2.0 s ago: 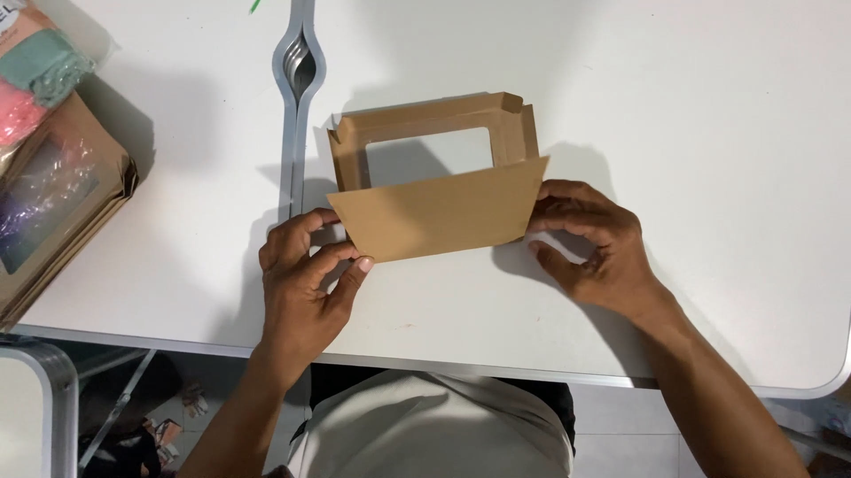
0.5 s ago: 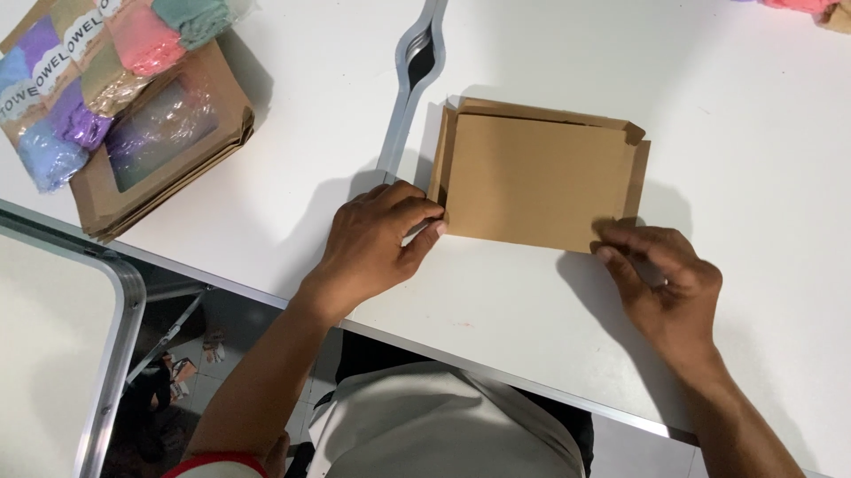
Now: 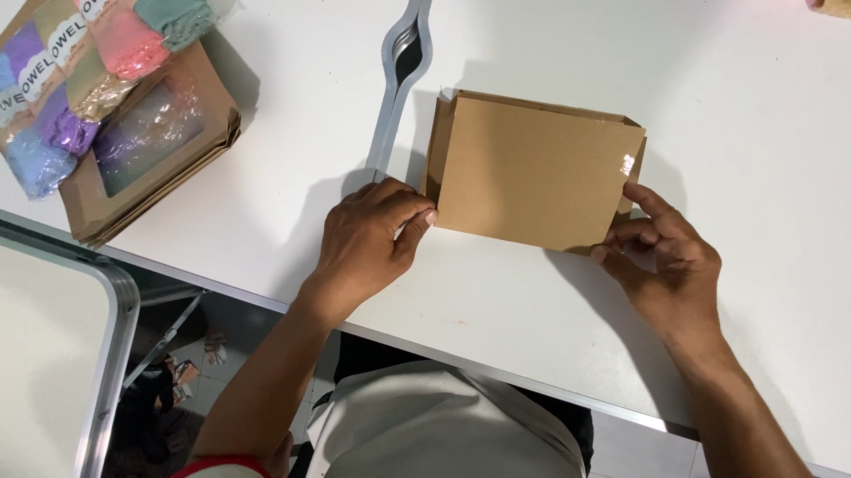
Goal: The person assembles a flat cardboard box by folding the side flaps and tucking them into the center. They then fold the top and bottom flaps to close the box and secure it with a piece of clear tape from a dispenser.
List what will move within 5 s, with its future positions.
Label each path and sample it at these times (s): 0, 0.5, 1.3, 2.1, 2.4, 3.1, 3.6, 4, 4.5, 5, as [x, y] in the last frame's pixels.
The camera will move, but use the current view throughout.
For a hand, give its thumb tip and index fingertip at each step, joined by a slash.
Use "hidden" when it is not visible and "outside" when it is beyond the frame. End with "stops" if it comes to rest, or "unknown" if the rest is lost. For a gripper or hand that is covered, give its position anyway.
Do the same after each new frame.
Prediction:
brown cardboard window box: [535, 173] [534, 177] [526, 186] [528, 182] [532, 189] [530, 191] [532, 194] [536, 202] stops
left hand: [424, 212]/[427, 217] [431, 235]/[444, 203] [427, 236]/[434, 220] [450, 167]/[438, 102] [453, 164]/[453, 113] [460, 171]/[449, 130] [458, 184]/[448, 140] [460, 183]/[453, 133] [439, 174]/[450, 134] [431, 213]/[444, 166]
right hand: [596, 252]/[621, 185] [585, 266]/[599, 234] [574, 259]/[589, 230] [576, 254]/[587, 226] [579, 256]/[590, 226] [577, 256]/[599, 209] [582, 255]/[602, 204] [599, 252]/[626, 194] [601, 260]/[621, 212] [580, 242]/[621, 192]

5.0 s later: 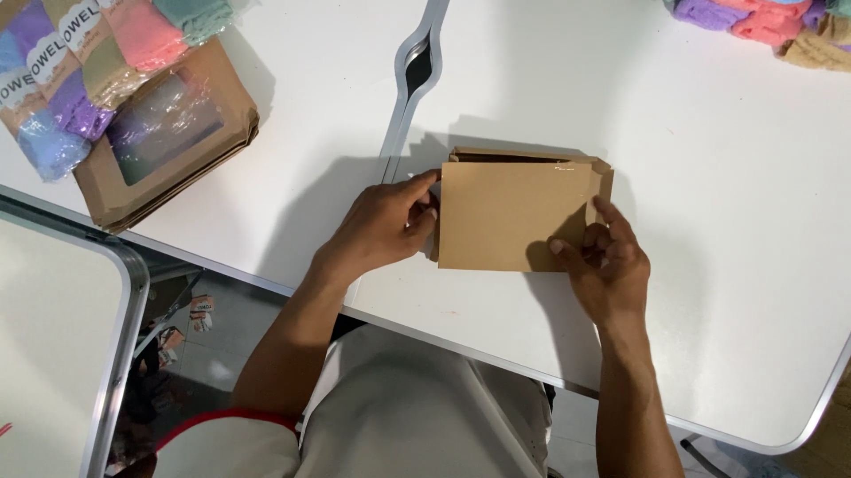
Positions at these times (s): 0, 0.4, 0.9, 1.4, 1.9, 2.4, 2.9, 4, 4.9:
brown cardboard window box: [521, 211] [528, 212] [521, 214] [528, 216] [530, 220] [517, 236] [512, 249] [537, 349] [504, 302]
left hand: [433, 216]/[447, 175] [433, 223]/[441, 171] [434, 221]/[443, 190] [453, 214]/[448, 153] [467, 188]/[459, 152] [437, 182]/[444, 145] [435, 189]/[446, 151] [478, 273]/[508, 243] [476, 242]/[498, 212]
right hand: [558, 246]/[597, 204] [573, 258]/[585, 242] [567, 252]/[593, 221] [506, 276]/[538, 228] [486, 272]/[521, 230] [624, 214]/[638, 197] [599, 237]/[590, 219] [538, 306]/[546, 303] [534, 283]/[529, 257]

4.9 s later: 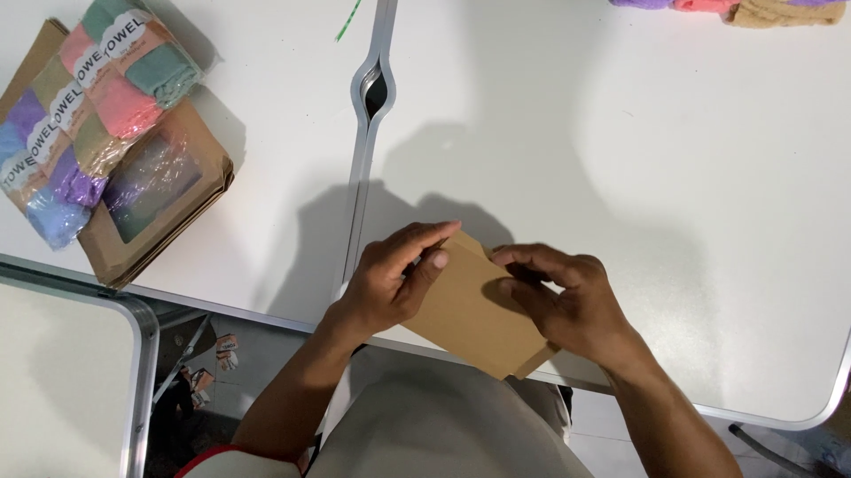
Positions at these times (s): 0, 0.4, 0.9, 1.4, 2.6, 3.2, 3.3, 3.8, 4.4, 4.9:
brown cardboard window box: [475, 308] [474, 308] [474, 305] [457, 281] [465, 279] [465, 272] [466, 274] [466, 280] stops
left hand: [438, 254]/[455, 221] [441, 251]/[457, 222] [444, 251]/[464, 223] [365, 218]/[374, 188] [372, 228]/[373, 198] [373, 235]/[370, 204] [377, 238]/[374, 207] [371, 233]/[372, 203] [382, 231]/[384, 202] [381, 228]/[381, 198]
right hand: [504, 285]/[494, 260] [486, 258]/[486, 252] [483, 261]/[487, 249] [602, 272]/[608, 240] [560, 261]/[565, 246] [559, 247]/[564, 230] [564, 241]/[560, 225] [580, 235]/[557, 224] [555, 255]/[561, 232] [568, 241]/[571, 214]

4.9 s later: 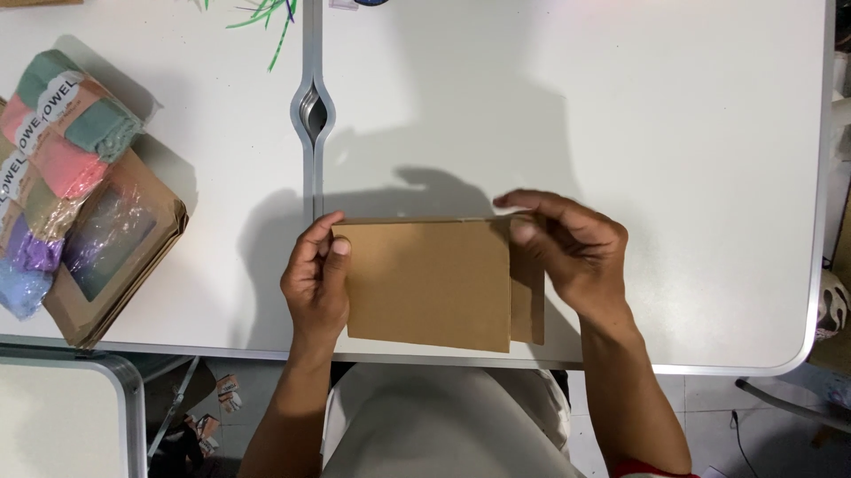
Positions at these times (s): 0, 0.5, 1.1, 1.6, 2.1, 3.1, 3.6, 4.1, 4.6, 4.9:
brown cardboard window box: [429, 283] [402, 253] [400, 228] [408, 263] [414, 286] [402, 258] [405, 260] [415, 294] [414, 286] [411, 265]
left hand: [340, 245]/[336, 216] [306, 227]/[305, 201] [303, 226]/[298, 204] [311, 247]/[302, 219] [320, 258]/[310, 229] [310, 233]/[310, 212] [311, 244]/[308, 221] [321, 261]/[317, 235] [326, 249]/[323, 222] [328, 237]/[329, 214]
right hand: [515, 228]/[513, 201] [482, 336]/[485, 270] [492, 264]/[488, 257] [511, 252]/[509, 226] [509, 244]/[509, 229] [503, 341]/[473, 275] [535, 279]/[528, 253] [501, 260]/[513, 273] [487, 261]/[501, 260] [487, 278]/[492, 230]

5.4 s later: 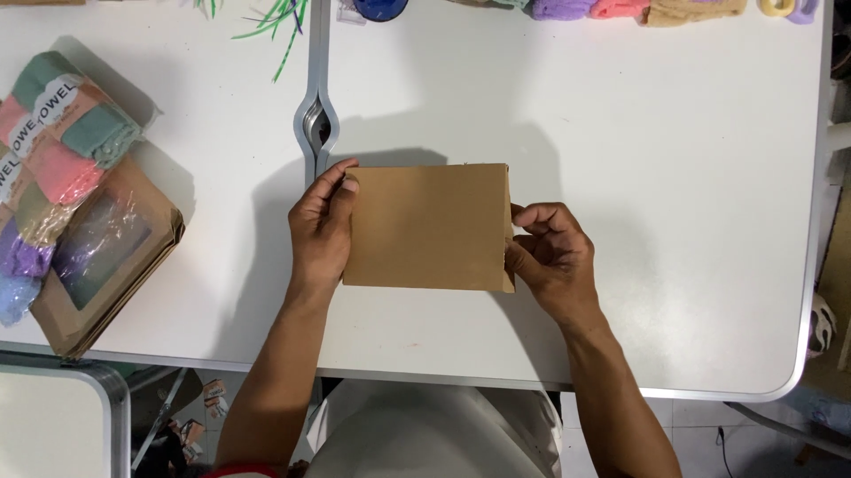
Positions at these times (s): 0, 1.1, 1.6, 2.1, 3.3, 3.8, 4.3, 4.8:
brown cardboard window box: [428, 227] [427, 220] [446, 218] [449, 233] stops
left hand: [346, 189]/[351, 167] [335, 198]/[329, 168] [366, 233]/[354, 215] [388, 192]/[391, 167] [394, 201]/[389, 177] [395, 194]/[391, 169] [396, 192]/[388, 167] [387, 231]/[382, 220]
right hand: [504, 246]/[517, 225] [518, 235]/[525, 206] [535, 221]/[554, 193] [523, 193]/[525, 188] [487, 299]/[496, 208] [472, 299]/[483, 202] [398, 291]/[409, 195] [403, 246]/[413, 197]

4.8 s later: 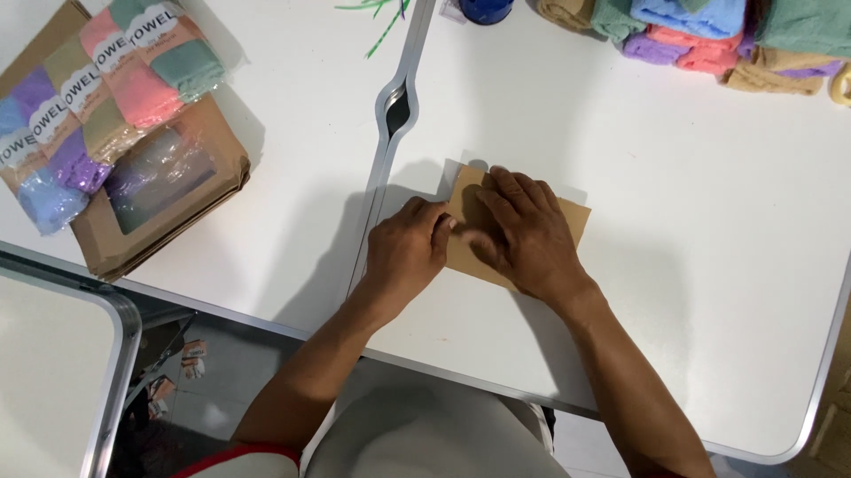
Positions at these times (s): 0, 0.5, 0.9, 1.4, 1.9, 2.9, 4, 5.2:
brown cardboard window box: [509, 231] [500, 239] [498, 232] [495, 207] [500, 206] [497, 207] stops
piece of clear tape: hidden hidden hidden hidden hidden outside outside [546, 153]
left hand: [449, 221]/[445, 209] [472, 193]/[462, 177] [477, 186]/[471, 167] [485, 151]/[484, 129] [486, 179]/[495, 147] [495, 200]/[501, 150] [487, 196]/[491, 157] [490, 201]/[502, 156]
right hand: [463, 238]/[480, 193] [512, 177]/[505, 165] [517, 164]/[511, 156] [520, 136]/[521, 133] [528, 132]/[522, 132] outside outside [545, 163]/[550, 143]

